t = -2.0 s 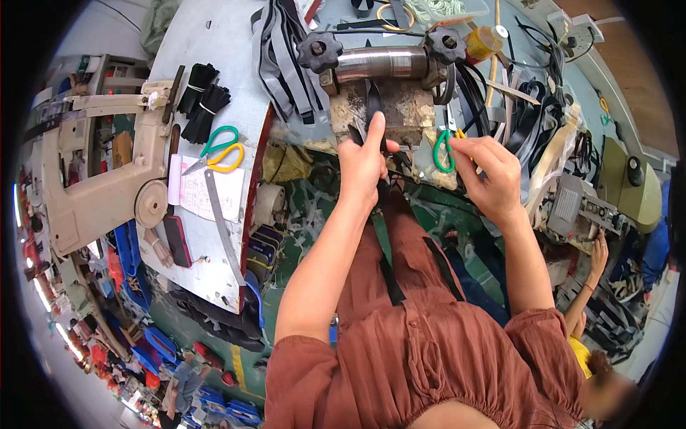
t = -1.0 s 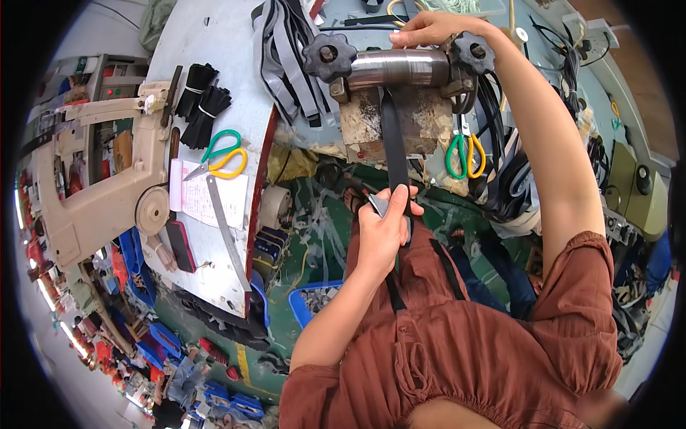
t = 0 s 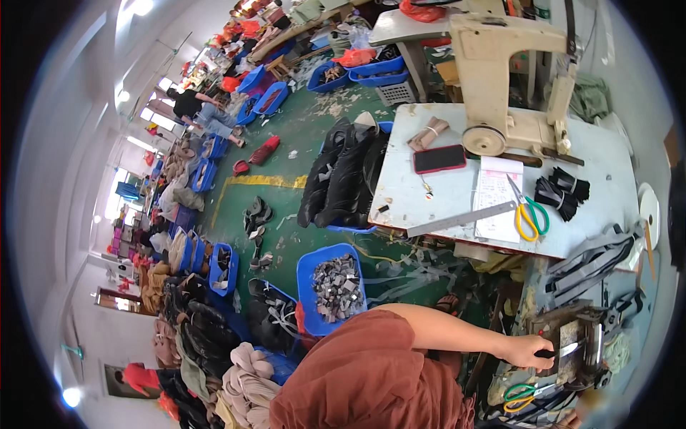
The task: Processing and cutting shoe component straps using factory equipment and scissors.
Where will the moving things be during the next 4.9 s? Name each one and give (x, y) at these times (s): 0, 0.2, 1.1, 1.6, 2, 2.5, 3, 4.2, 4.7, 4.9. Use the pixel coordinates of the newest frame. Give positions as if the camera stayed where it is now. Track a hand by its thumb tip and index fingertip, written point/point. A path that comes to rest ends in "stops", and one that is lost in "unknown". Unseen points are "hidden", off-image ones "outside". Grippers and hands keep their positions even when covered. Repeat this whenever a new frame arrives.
metal strap folding guide: (569, 349) (569, 349) (569, 349) (569, 349) (569, 349) (573, 344) (557, 340) (541, 365) (543, 362) (565, 343)
black strap: hidden hidden (554, 338) (536, 411) (501, 395) (530, 381) (535, 356) (534, 370) (535, 367) (552, 348)
grey strap: hidden hidden hidden (532, 331) (518, 309) (540, 364) hidden hidden hidden hidden
left hand: (551, 363)/(547, 362) (556, 339)/(555, 349) (557, 300)/(570, 333) (554, 308)/(556, 302) (533, 285)/(533, 280) (566, 347)/(559, 347) (535, 346)/(537, 349) (520, 373)/(514, 368) (527, 366)/(516, 371) (551, 350)/(540, 359)
right hand: (567, 387)/(579, 379) (546, 370)/(552, 359) (548, 346)/(551, 343) (537, 428)/(544, 425) outside (521, 393)/(524, 392) (552, 356)/(545, 359) (563, 369)/(554, 365) (565, 363)/(557, 362) (570, 372)/(570, 368)

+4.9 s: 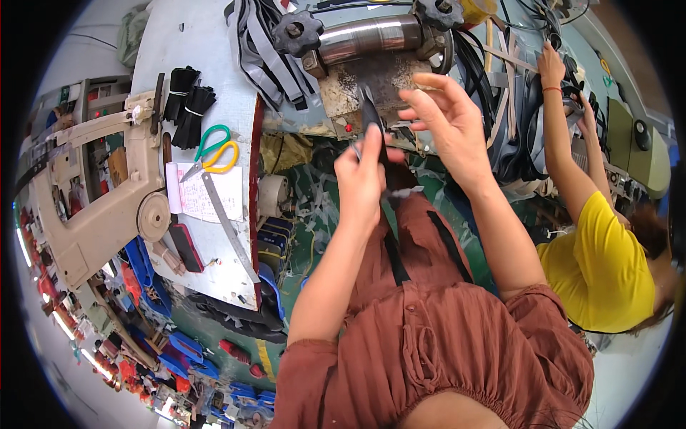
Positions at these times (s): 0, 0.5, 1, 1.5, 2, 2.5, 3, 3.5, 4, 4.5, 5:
metal strap folding guide: (364, 103) (360, 84) stops
black strap: (373, 123) (373, 118) (366, 73) outside (428, 35) hidden hidden hidden hidden hidden hidden
grey strap: hidden hidden hidden hidden hidden (364, 176) (289, 214) (272, 204) (270, 199) (268, 221) (255, 203)
left hand: (373, 130)/(390, 140) (388, 174)/(403, 182) (371, 114)/(390, 121) (366, 119)/(375, 125) (355, 122)/(366, 127) (335, 153)/(363, 144) (234, 248)/(288, 176) (251, 221)/(274, 183) (250, 210)/(272, 176) (259, 220)/(275, 186) (245, 210)/(256, 184)
right hand: (412, 98)/(410, 88) (481, 37)/(471, 38) (336, 12)/(342, 24) (466, 22)/(471, 25) (442, 56)/(449, 58) (409, 150)/(412, 140) (301, 224)/(298, 204) (287, 216)/(284, 206) (283, 214)/(282, 204) (292, 214)/(290, 209) (254, 212)/(264, 211)

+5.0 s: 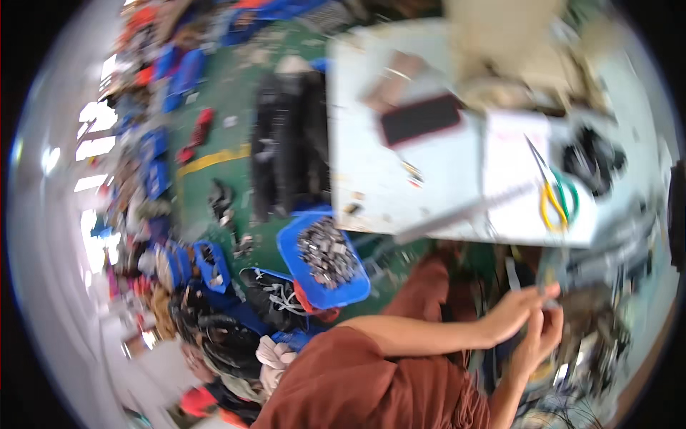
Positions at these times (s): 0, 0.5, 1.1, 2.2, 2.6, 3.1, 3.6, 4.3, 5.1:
metal strap folding guide: (588, 342) (588, 342) (588, 342) (563, 360) (560, 371) (546, 383) (583, 346) (587, 342) (587, 342)
grey strap: (547, 302) (542, 334) outside (547, 378) (547, 383) (544, 387) (570, 354) (566, 342) (595, 369)
grey strap: hidden hidden (476, 196) (535, 370) (527, 383) (526, 381) (559, 354) (534, 358) (558, 363)
left hand: (544, 294)/(554, 291) (508, 255)/(536, 253) (497, 205)/(489, 197) (544, 375)/(549, 364) (533, 389)/(532, 384) (533, 385)/(527, 382) (566, 360)/(554, 362) (543, 363)/(536, 364) (573, 354)/(567, 357)
right hand: (542, 306)/(539, 309) (570, 355)/(581, 336) outside (563, 379)/(557, 377) (561, 385)/(557, 380) (570, 385)/(561, 380) (573, 381)/(574, 371) (619, 365)/(617, 356) (601, 365)/(602, 364)

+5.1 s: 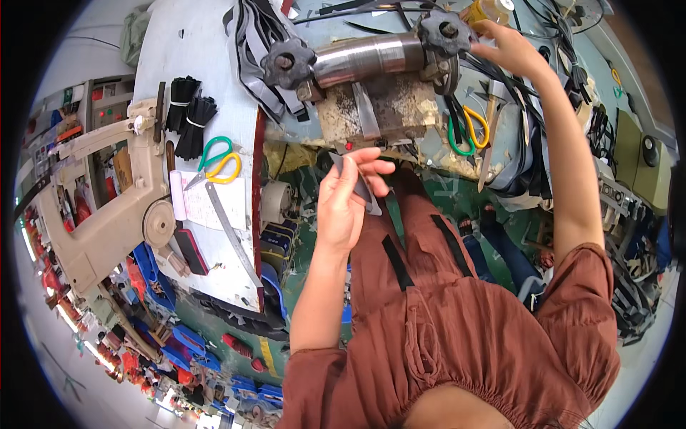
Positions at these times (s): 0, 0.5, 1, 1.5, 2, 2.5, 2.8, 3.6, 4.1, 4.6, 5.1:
metal strap folding guide: (366, 113) (366, 113) (366, 113) (366, 113) (366, 113) (357, 105) (359, 158) (385, 195) (400, 219) (398, 198) (362, 103)
grey strap: (358, 184) (355, 209) (350, 244) (458, 185) (496, 118) (446, 156) (383, 200) (396, 204) (401, 202) (399, 193) (369, 115)
left hand: (344, 159)/(373, 151) (379, 300)/(416, 249) (369, 334)/(413, 202) (383, 235)/(394, 223) (380, 160)/(378, 154) (364, 119)/(363, 118) (367, 186)/(376, 171) (391, 222)/(391, 213) (401, 228)/(398, 235) (393, 215)/(401, 219) (378, 142)/(396, 156)
right hand: (470, 31)/(476, 26) (380, 251)/(365, 242) (396, 292)/(396, 282) (586, 114)/(576, 108) (525, 100)/(519, 96) (450, 166)/(448, 159) (383, 202)/(388, 202) (397, 195)/(403, 196) (427, 173)/(413, 182) (407, 148)/(406, 160) (444, 121)/(441, 113)

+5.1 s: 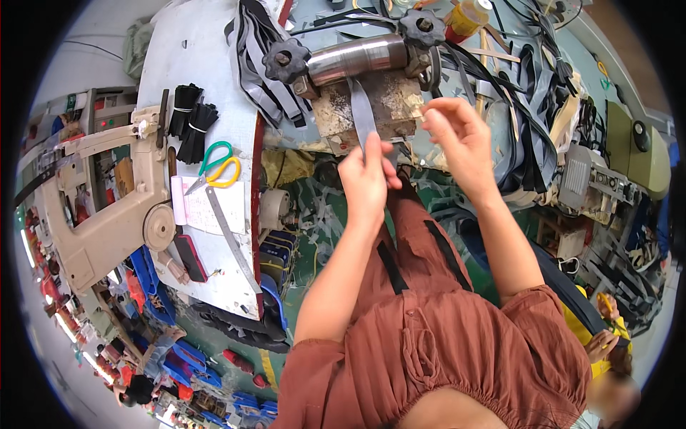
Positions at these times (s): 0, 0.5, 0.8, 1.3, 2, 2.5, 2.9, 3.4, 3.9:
tied bundle of grey and black straps: (263, 70) (263, 70) (263, 70) (263, 70) (281, 63) (240, 30) (259, 46) (276, 69) (270, 43)
grey strap: (363, 116) (371, 125) (338, 52) (427, 28) (382, 2) hidden hidden hidden hidden
small bunch of grey and black straps: hidden hidden hidden hidden hidden hidden (219, 32) (163, 30) (107, 112)
left hand: (373, 137)/(390, 152) (380, 162)/(397, 171) (361, 127)/(385, 140) (376, 159)/(373, 153) (246, 0)/(245, 6) (189, 9)/(196, 6) (206, 43)/(209, 28) (198, 32)/(183, 37) (117, 124)/(135, 86)
right hand: (434, 112)/(431, 106) (366, 19)/(376, 30) (321, 28)/(329, 43) (445, 44)/(453, 48) (459, 26)/(462, 19) (201, 29)/(208, 13) (196, 30)/(204, 34) (187, 42)/(177, 31) (122, 128)/(89, 118)

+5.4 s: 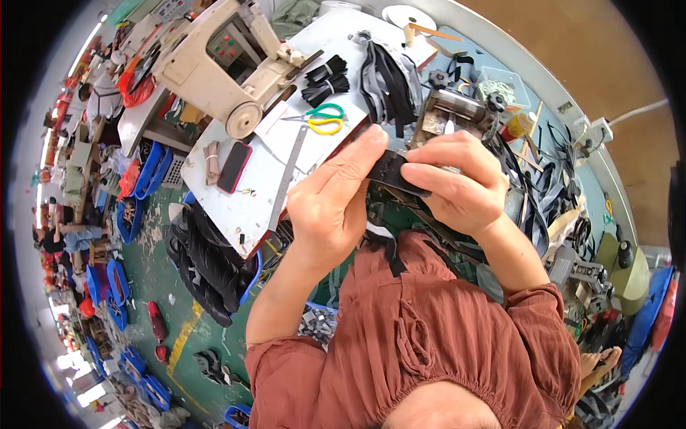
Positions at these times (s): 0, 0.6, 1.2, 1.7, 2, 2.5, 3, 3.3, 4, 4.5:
green and yellow scissors: (486, 187) (486, 187) (486, 187) (486, 187) (486, 187) (486, 187) (486, 187) (482, 191) (501, 251) (406, 251)
small bunch of grey and black straps: (394, 174) (313, 211) (295, 189) (328, 169) (312, 162) (267, 222) (266, 215) (296, 195) (393, 187) (374, 198)
left hand: (356, 171)/(377, 137) (268, 158)/(284, 151) (272, 132)/(287, 127) (316, 164)/(341, 160) (314, 171)/(325, 166) (268, 221)/(277, 215) (264, 214)/(271, 208) (292, 195)/(300, 191) (387, 189)/(391, 184) (373, 203)/(372, 200)
right hand: (417, 175)/(409, 169) (360, 226)/(355, 221) (406, 222)/(397, 216) (338, 155)/(338, 146) (319, 152)/(320, 147) (331, 124)/(328, 119) (353, 174)/(357, 174) (483, 203)/(485, 198) (492, 241)/(502, 235) (392, 260)/(400, 248)

